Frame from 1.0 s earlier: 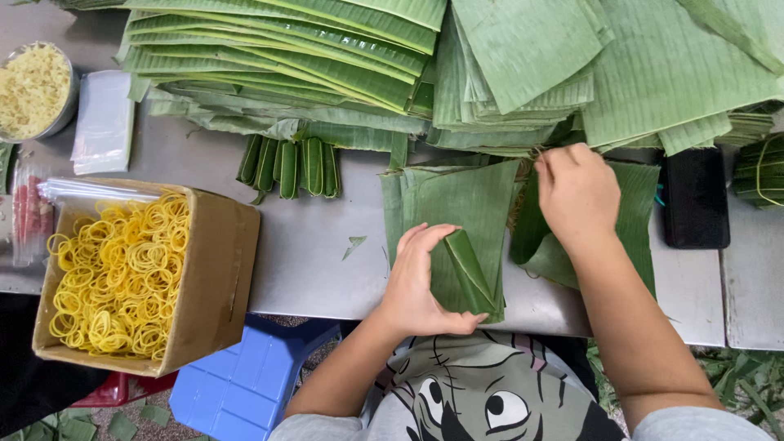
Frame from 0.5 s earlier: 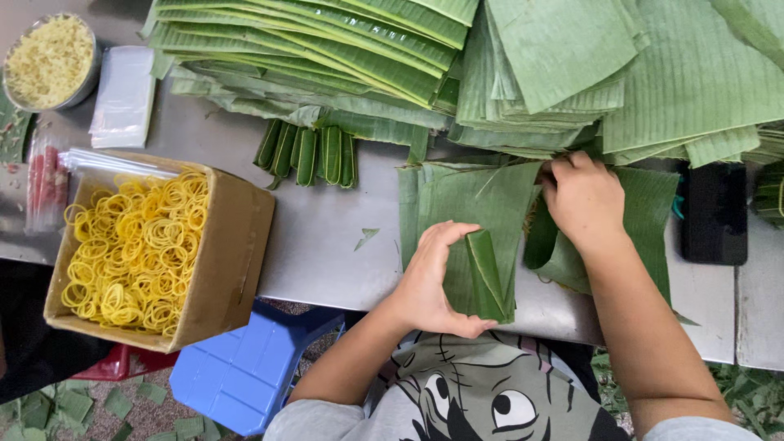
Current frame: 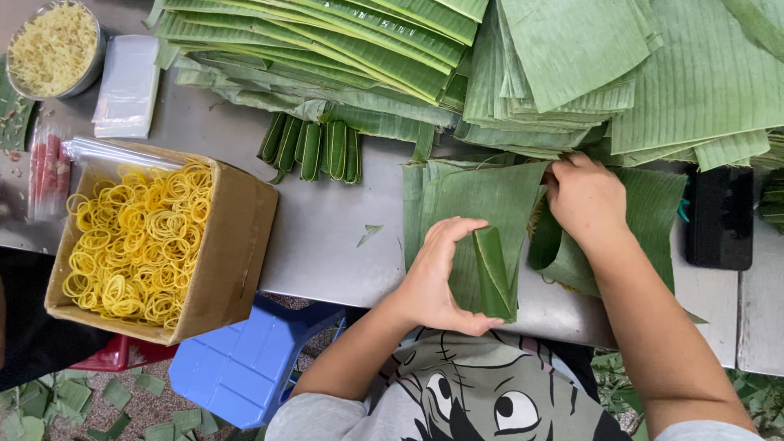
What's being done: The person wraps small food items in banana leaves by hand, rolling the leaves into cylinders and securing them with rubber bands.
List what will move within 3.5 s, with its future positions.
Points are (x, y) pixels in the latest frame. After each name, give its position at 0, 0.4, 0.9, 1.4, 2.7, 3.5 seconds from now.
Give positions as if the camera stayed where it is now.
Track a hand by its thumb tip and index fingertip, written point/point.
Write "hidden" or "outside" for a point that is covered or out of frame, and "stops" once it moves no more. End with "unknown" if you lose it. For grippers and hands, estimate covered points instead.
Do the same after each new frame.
rolled banana leaf parcel: (492, 272) (470, 256) (444, 227) (428, 224) (294, 133) hidden
dark green banana leaf sheet: (635, 233) (635, 233) (635, 233) (635, 233) (594, 259) (655, 165)
yellow rubber band: hidden hidden (463, 280) (479, 261) hidden hidden
left hand: (492, 319)/(479, 223) (463, 303)/(472, 209) (468, 277)/(440, 192) (456, 262)/(404, 185) (306, 184)/(295, 134) (393, 178)/(322, 108)
right hand: (550, 180)/(556, 174) (498, 248)/(501, 242) (482, 302)/(484, 302) (530, 308)/(504, 292) (580, 210)/(612, 159) (733, 224)/(729, 198)

